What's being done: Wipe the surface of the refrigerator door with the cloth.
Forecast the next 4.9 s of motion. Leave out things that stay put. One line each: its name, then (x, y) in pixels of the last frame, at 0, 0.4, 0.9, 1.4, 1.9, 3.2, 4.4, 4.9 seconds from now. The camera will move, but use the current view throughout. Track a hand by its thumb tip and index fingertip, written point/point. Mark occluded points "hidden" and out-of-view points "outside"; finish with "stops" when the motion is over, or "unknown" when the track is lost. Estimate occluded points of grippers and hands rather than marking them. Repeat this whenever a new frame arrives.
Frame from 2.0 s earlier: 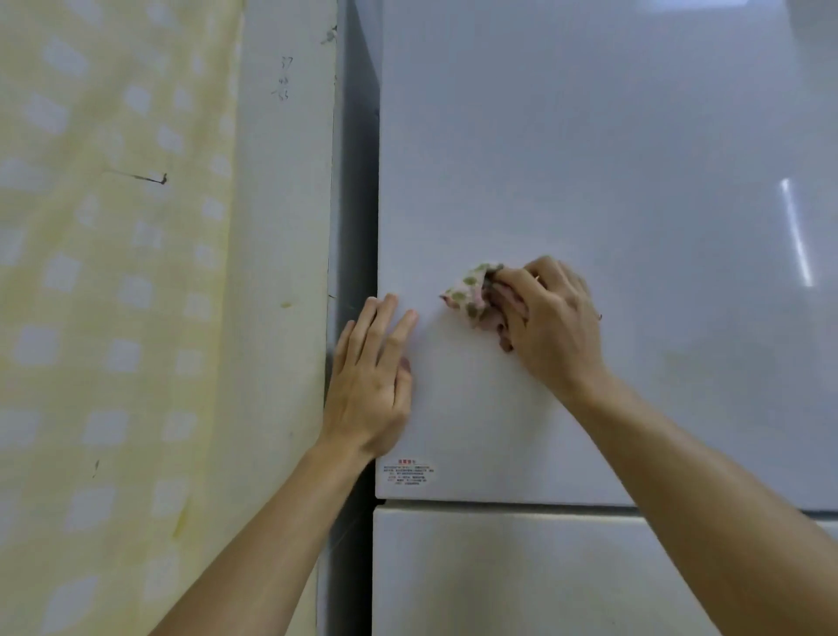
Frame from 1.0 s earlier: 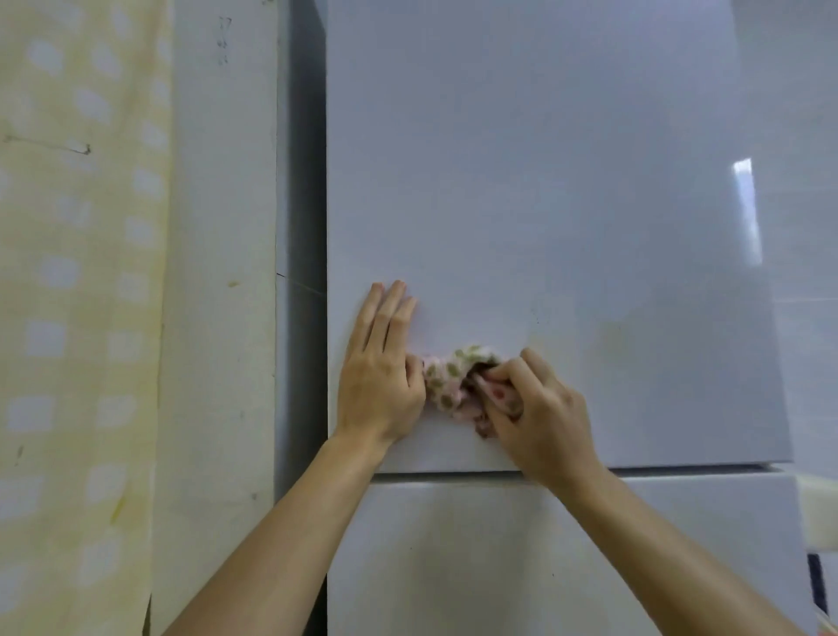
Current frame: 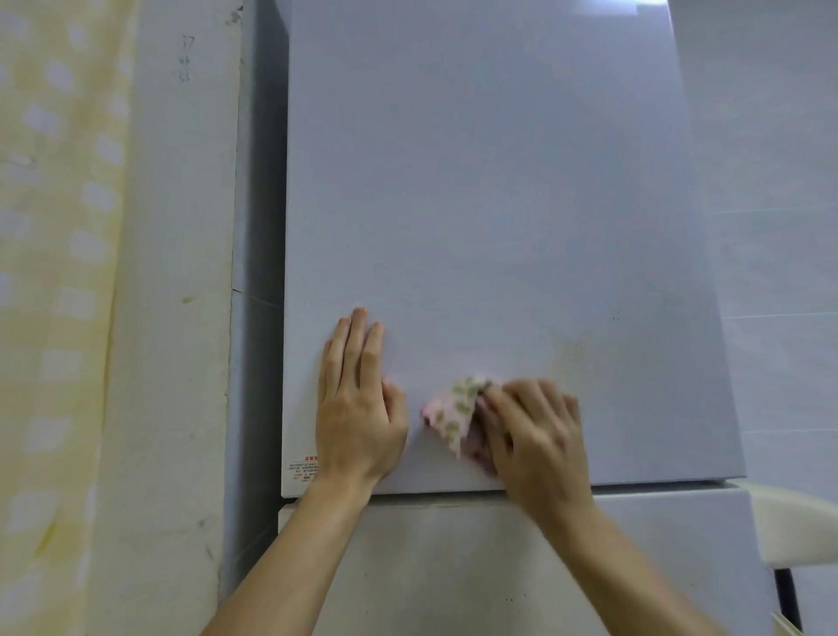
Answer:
pink floral cloth: (460, 414) (471, 406) (491, 303) (541, 323) (568, 463) (668, 373) (668, 245) (722, 425)
left hand: (380, 377)/(373, 322) (403, 389)/(388, 330) (404, 387)/(387, 330) (451, 384)/(444, 324) (483, 380)/(478, 324) (537, 365)/(517, 315) (562, 326)/(546, 276) (551, 332)/(538, 281)
right hand: (488, 394)/(492, 390) (508, 406)/(501, 391) (521, 303)/(518, 295) (568, 323)/(559, 307) (582, 466)/(585, 425) (656, 394)/(707, 352) (648, 257)/(704, 221) (691, 427)/(701, 423)

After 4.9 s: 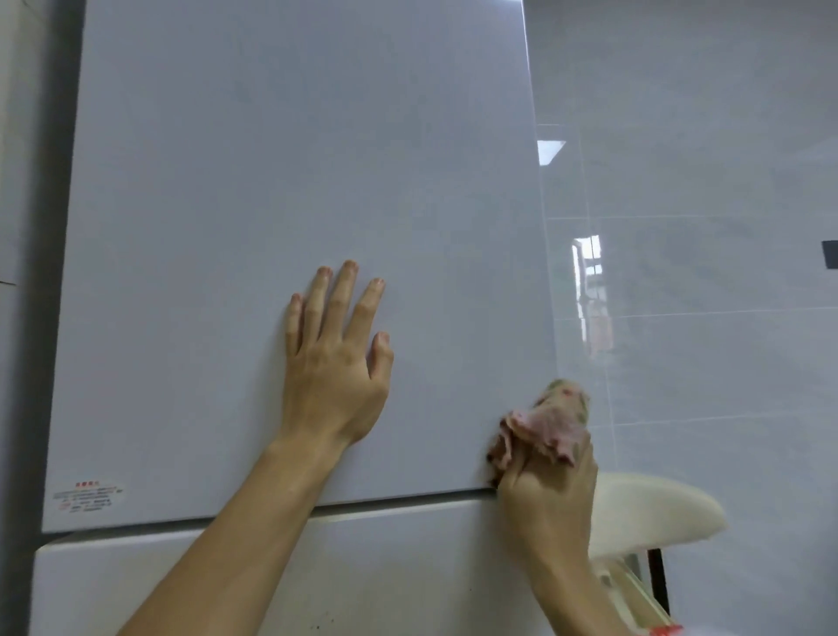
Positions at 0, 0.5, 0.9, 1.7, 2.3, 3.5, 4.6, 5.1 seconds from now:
pink floral cloth: (546, 428) (451, 294) (403, 448) (485, 385) (462, 399) (247, 298) (54, 467) (105, 251)
left hand: (377, 333)/(370, 278) (298, 360)/(294, 304) (290, 376)/(287, 316) (243, 396)/(244, 331) (241, 398)/(228, 332) (164, 445)/(85, 337) (24, 429)/outside (2, 410)/outside
right hand: (519, 430)/(529, 426) (432, 318)/(460, 267) (394, 483)/(409, 407) (503, 398)/(492, 372) (467, 408)/(472, 381) (266, 293)/(277, 309) (66, 478)/(61, 460) (115, 286)/(106, 248)

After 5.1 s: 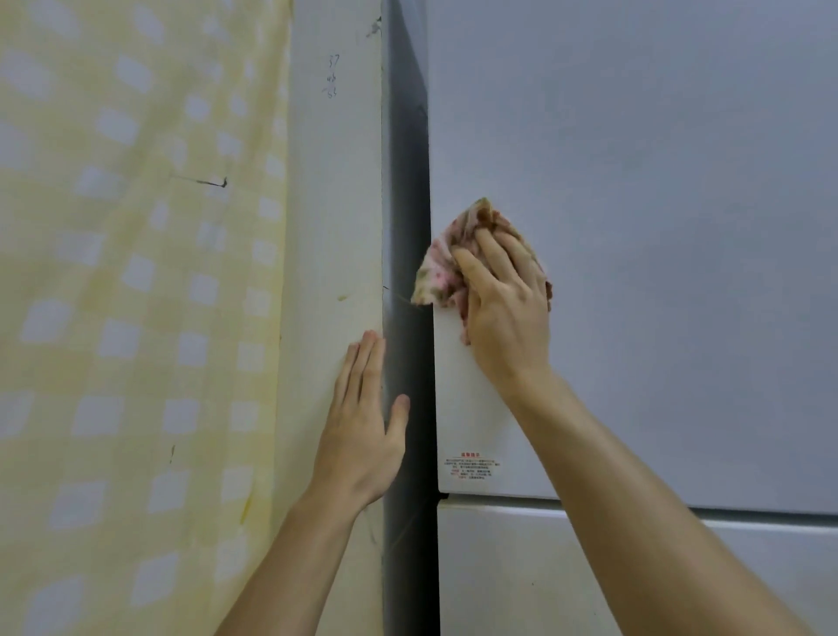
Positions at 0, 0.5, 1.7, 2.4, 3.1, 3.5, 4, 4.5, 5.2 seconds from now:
pink floral cloth: (461, 257) (433, 297) (770, 394) outside outside (781, 441) outside outside (815, 310)
left hand: (398, 390)/(373, 330) (386, 385)/(374, 330) (509, 434)/(491, 374) (563, 439)/(558, 377) (641, 431)/(593, 367) (641, 431)/(591, 367) (658, 415)/(607, 354) (659, 417)/(607, 356) (622, 418)/(595, 352)
right hand: (468, 287)/(460, 255) (451, 320)/(441, 275) (803, 407)/(795, 395) outside outside (831, 463)/(804, 430) outside outside (822, 352)/(823, 286)

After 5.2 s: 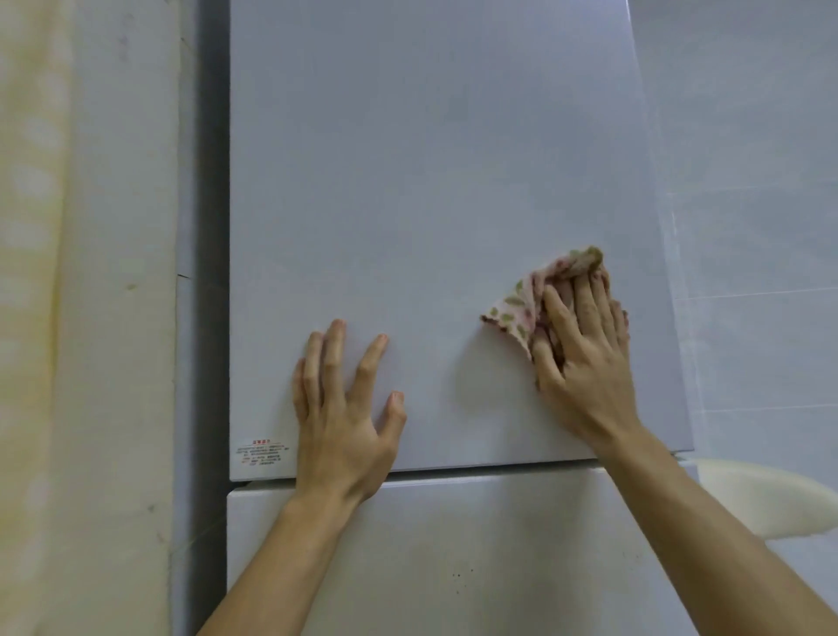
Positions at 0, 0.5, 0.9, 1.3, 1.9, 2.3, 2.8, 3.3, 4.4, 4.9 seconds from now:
pink floral cloth: (540, 299) (462, 463) (369, 317) (313, 433) (344, 440) (542, 412) (294, 455) (209, 561) outside outside
left hand: (394, 395)/(379, 338) (368, 429)/(334, 351) (303, 455)/(252, 366) (289, 471)/(228, 379) (316, 471)/(271, 379) (330, 458)/(277, 380) (217, 454)/(208, 398) (185, 487)/(168, 429) (172, 522)/(168, 463) (211, 562)/(198, 497)
right hand: (541, 333)/(547, 280) (485, 474)/(471, 452) (368, 346)/(375, 296) (335, 446)/(313, 416) (365, 455)/(342, 430) (569, 438)/(553, 400) (314, 456)/(316, 432) (220, 557)/(229, 546) outside (296, 634)/(279, 622)

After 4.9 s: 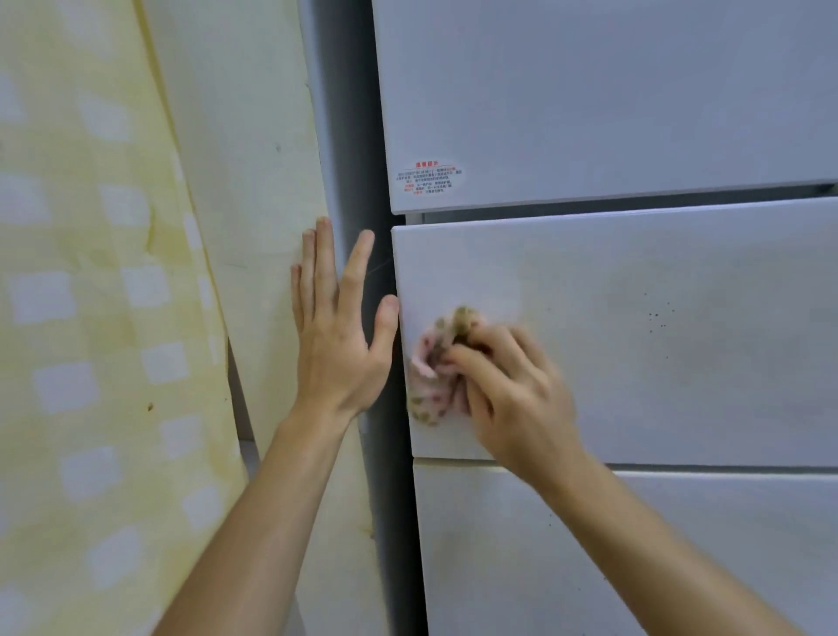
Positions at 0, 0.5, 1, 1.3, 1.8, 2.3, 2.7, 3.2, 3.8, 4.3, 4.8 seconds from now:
pink floral cloth: (443, 365) (446, 236) (477, 390) (499, 268) (541, 281) (544, 437) (589, 268) (596, 370) (625, 410) (635, 336) (628, 389)
left hand: (384, 295)/(360, 231) (390, 304)/(382, 242) (383, 314)/(383, 244) (409, 323)/(416, 257) (442, 337)/(436, 267) (469, 342)/(442, 267) (483, 343)/(471, 268) (507, 349)/(512, 271) (538, 334)/(523, 263) (538, 346)/(536, 274) (542, 357)/(537, 286)
right hand: (478, 359)/(459, 349) (490, 229)/(471, 210) (509, 378)/(486, 366) (538, 266)/(525, 256) (594, 282)/(567, 253) (572, 425)/(553, 432) (641, 263)/(618, 233) (640, 359)/(615, 341) (659, 403)/(635, 391) (678, 328)/(648, 315) (666, 397)/(648, 366)

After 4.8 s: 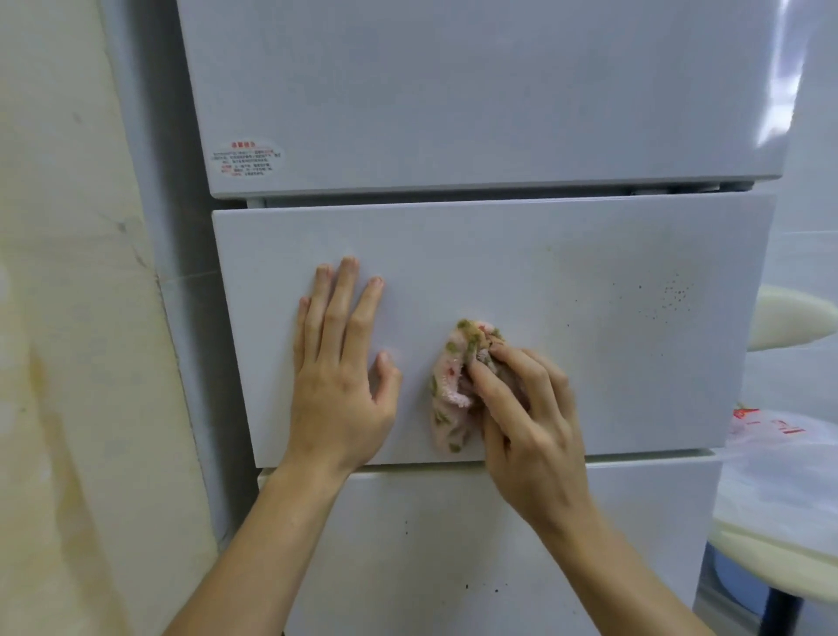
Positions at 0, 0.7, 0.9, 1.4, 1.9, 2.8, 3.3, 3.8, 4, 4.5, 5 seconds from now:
pink floral cloth: (465, 380) (522, 267) (518, 284) (573, 275) (569, 397) (720, 209) (662, 391) (710, 412) (707, 385) (641, 378) (667, 220)
left hand: (379, 349)/(366, 275) (418, 362)/(413, 275) (433, 348)/(423, 264) (442, 352)/(436, 269) (480, 346)/(478, 265) (515, 352)/(537, 270) (527, 356)/(538, 279) (529, 360)/(539, 281) (530, 359)/(541, 282) (528, 362)/(539, 283) (484, 355)/(502, 284)
right hand: (499, 387)/(481, 356) (552, 276)/(524, 259) (529, 318)/(521, 287) (600, 284)/(579, 267) (576, 418)/(561, 396) (727, 238)/(711, 211) (677, 390)/(663, 387) (706, 431)/(695, 399) (700, 409)/(717, 351) (605, 402)/(637, 343) (606, 244)/(684, 192)

